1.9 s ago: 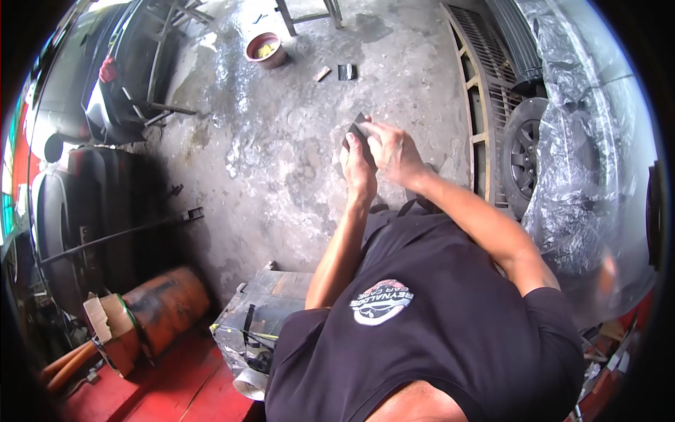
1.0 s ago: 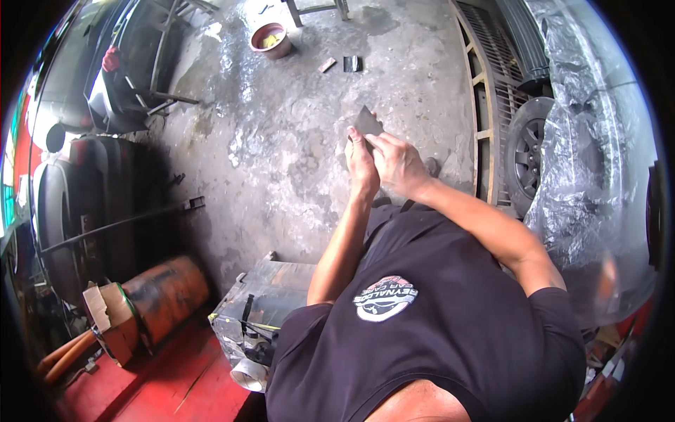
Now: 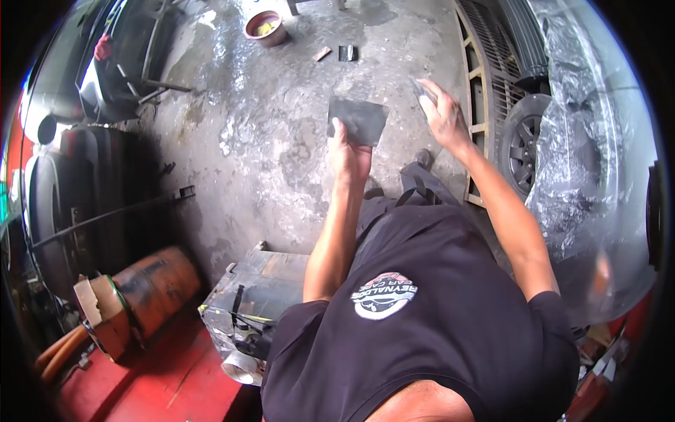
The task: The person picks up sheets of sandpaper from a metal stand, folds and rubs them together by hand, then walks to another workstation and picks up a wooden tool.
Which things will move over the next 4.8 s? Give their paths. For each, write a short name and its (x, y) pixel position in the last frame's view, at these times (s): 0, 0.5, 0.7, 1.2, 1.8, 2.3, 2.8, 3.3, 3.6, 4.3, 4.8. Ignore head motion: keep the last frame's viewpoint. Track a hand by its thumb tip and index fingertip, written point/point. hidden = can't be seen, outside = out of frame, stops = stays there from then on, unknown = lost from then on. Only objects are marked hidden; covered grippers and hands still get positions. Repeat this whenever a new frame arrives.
dark gray sandpaper sheet: (358, 121) (374, 132) (348, 127) (354, 131) (349, 128) (351, 133) (361, 141) (353, 141) (369, 158) (359, 124) (360, 109)
dark gray sandpaper sheet: (423, 94) (398, 117) (408, 108) (399, 117) (371, 131) (407, 123) (369, 134) (360, 160) (363, 154) (369, 139) (367, 129)
left hand: (335, 120)/(345, 112) (343, 127)/(359, 115) (324, 127)/(339, 114) (330, 130)/(344, 118) (331, 125)/(345, 118) (330, 129)/(338, 120) (336, 129)/(355, 124) (335, 129)/(353, 124) (346, 130)/(366, 129) (348, 121)/(366, 115) (340, 108)/(366, 93)
right hand: (423, 99)/(416, 87) (410, 122)/(392, 111) (418, 120)/(402, 108) (412, 125)/(395, 113) (392, 146)/(375, 129) (416, 129)/(401, 120) (389, 138)/(367, 129) (383, 155)/(360, 148) (397, 128)/(375, 117) (375, 129)/(364, 112) (373, 125)/(360, 107)

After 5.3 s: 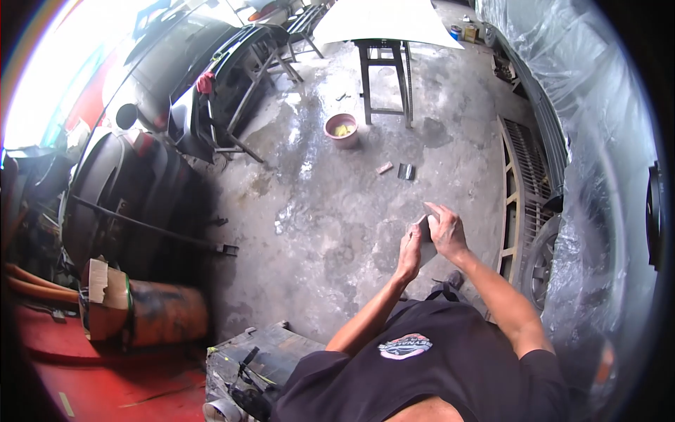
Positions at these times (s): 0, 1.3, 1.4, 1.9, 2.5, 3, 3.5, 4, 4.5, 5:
dark gray sandpaper sheet: (423, 238) (419, 225) (422, 233) (419, 219) (409, 225) (421, 220) (417, 220) (428, 230) (428, 225) (421, 216)
dark gray sandpaper sheet: (431, 224) (423, 241) (430, 226) (425, 232) (421, 249) (426, 233) (423, 245) (438, 221) (437, 219) (429, 231)
left hand: (416, 224)/(426, 220) (403, 218)/(423, 211) (411, 219)/(428, 215) (405, 215)/(425, 210) (396, 216)/(412, 207) (412, 216)/(425, 210) (406, 217)/(419, 208) (422, 220)/(428, 211) (422, 216)/(429, 207) (411, 212)/(424, 204)
right hand: (434, 218)/(430, 205) (426, 240)/(419, 226) (431, 229)/(425, 216) (429, 237)/(424, 223) (426, 244)/(421, 230) (430, 235)/(424, 221) (425, 244)/(422, 231) (439, 216)/(438, 204) (439, 218)/(436, 205) (431, 230)/(426, 214)

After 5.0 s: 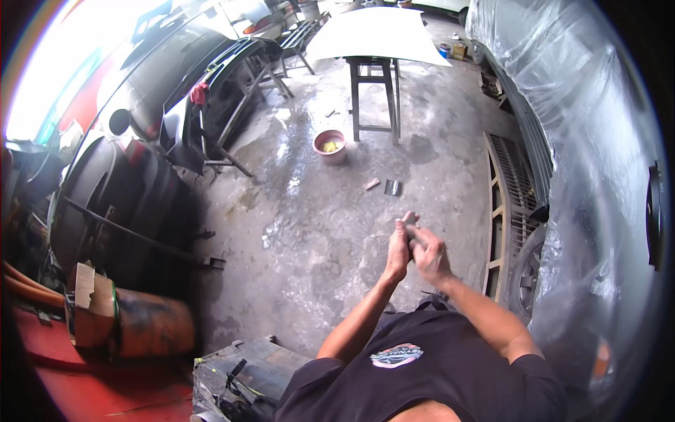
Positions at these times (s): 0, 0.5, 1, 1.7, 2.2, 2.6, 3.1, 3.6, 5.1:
dark gray sandpaper sheet: (408, 226) (410, 231) (406, 238) (414, 265) (416, 280) (412, 268) (408, 246) (425, 226) (474, 245)
dark gray sandpaper sheet: (416, 239) (418, 238) (414, 248) (418, 259) (418, 273) (415, 261) (428, 243) (452, 236) (491, 239)
left hand: (398, 222)/(411, 214) (403, 227)/(411, 219) (401, 234)/(404, 226) (410, 268)/(410, 265) (409, 281)/(414, 278) (402, 263)/(411, 258) (407, 242)/(405, 234) (418, 226)/(416, 213) (480, 238)/(480, 228)
right hand: (418, 238)/(413, 222) (419, 239)/(415, 227) (414, 253)/(411, 236) (417, 265)/(413, 257) (419, 277)/(415, 271) (417, 265)/(410, 257) (432, 244)/(424, 233) (454, 235)/(447, 224) (492, 247)/(486, 234)

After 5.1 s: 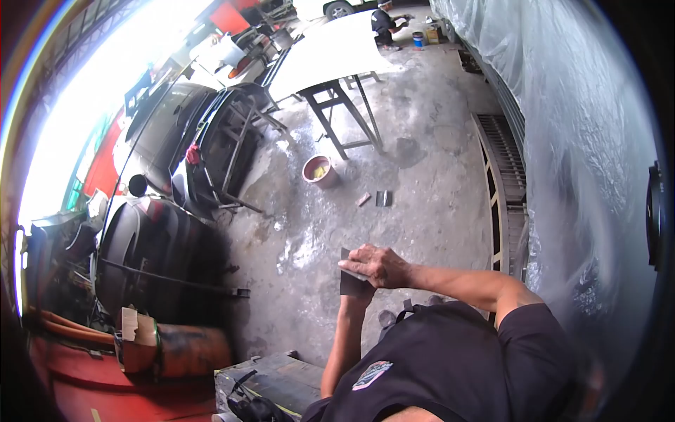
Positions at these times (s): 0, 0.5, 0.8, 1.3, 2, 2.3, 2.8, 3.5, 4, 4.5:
dark gray sandpaper sheet: (352, 276) (353, 272) (356, 270) (355, 274) (356, 281) (351, 277) (352, 279) (366, 274) (356, 262) (359, 262)
dark gray sandpaper sheet: (355, 272) (355, 316) (353, 316) (357, 284) (355, 286) (354, 308) (355, 281) (388, 231) (378, 268) (384, 284)
left hand: (359, 269)/(363, 257) (364, 279)/(370, 270) (359, 270)/(369, 265) (372, 269)/(371, 261) (377, 276)/(371, 264) (361, 275)/(367, 266) (362, 272)/(367, 266) (352, 267)/(352, 264) (359, 262)/(356, 257) (356, 256)/(353, 253)
right hand: (364, 279)/(343, 269) (364, 305)/(343, 303) (365, 305)/(344, 304) (366, 282)/(346, 275) (366, 285)/(345, 277) (368, 303)/(348, 299) (364, 281)/(344, 272) (395, 227)/(388, 229) (377, 266)/(370, 257) (379, 278)/(378, 279)

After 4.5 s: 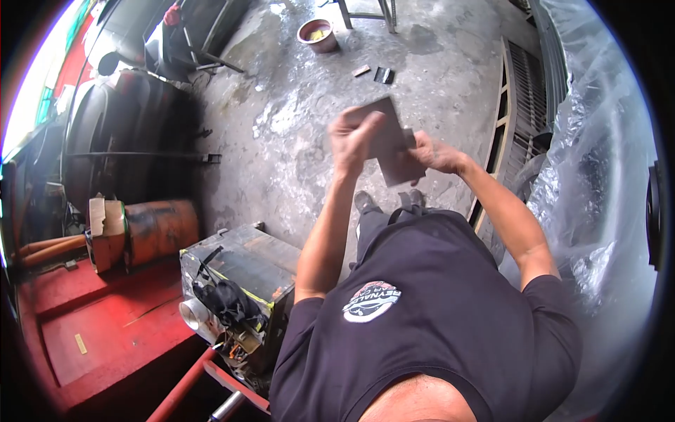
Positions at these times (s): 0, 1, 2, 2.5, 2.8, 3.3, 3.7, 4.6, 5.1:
dark gray sandpaper sheet: (378, 127) (368, 141) (374, 160) (363, 152) (367, 148) (362, 134) (364, 127) (339, 143) (357, 174)
dark gray sandpaper sheet: (402, 162) (402, 166) (405, 152) (383, 122) (397, 130) (397, 129) (392, 160) (400, 134) (383, 144)
left hand: (376, 118)/(372, 113) (370, 124)/(366, 122) (382, 152)/(385, 146) (367, 142)/(369, 136) (370, 136)/(370, 130) (356, 122)/(351, 123) (360, 114)/(354, 110) (341, 136)/(338, 130) (363, 159)/(365, 156)
right hand: (398, 153)/(393, 155) (394, 146)/(403, 143) (405, 137)/(410, 148) (403, 137)/(395, 130) (397, 123)/(394, 128) (390, 134)/(383, 128) (390, 137)/(391, 139) (399, 143)/(390, 133) (410, 137)/(387, 112)

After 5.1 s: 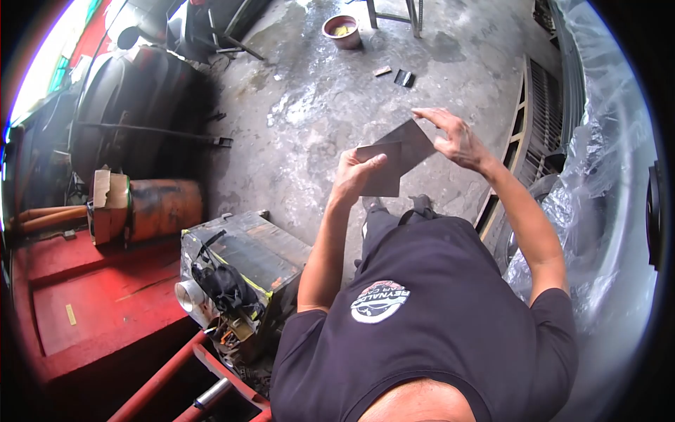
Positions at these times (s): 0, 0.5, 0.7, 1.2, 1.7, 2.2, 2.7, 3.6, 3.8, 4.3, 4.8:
dark gray sandpaper sheet: (379, 171) (350, 148) (364, 158) (385, 146) (386, 125) (387, 142) (363, 131) (362, 144) (373, 133) (369, 132) (338, 163)
dark gray sandpaper sheet: (407, 145) (421, 130) (427, 119) (418, 127) (411, 165) (414, 120) (413, 162) (402, 123) (384, 140) (394, 126) (332, 177)
left hand: (386, 156)/(388, 154) (356, 139)/(357, 128) (354, 143)/(349, 136) (380, 133)/(364, 129) (386, 116)/(379, 109) (383, 126)/(375, 123) (358, 118)/(360, 117) (350, 141)/(364, 138) (368, 139)/(378, 130) (364, 138)/(370, 127) (332, 156)/(346, 150)
right hand: (435, 141)/(415, 113) (427, 136)/(420, 122) (427, 126)/(423, 111) (414, 137)/(407, 131) (409, 144)/(410, 145) (416, 126)/(408, 117) (404, 155)/(404, 148) (398, 118)/(393, 110) (388, 136)/(385, 123) (387, 122)/(389, 115) (356, 178)/(337, 172)

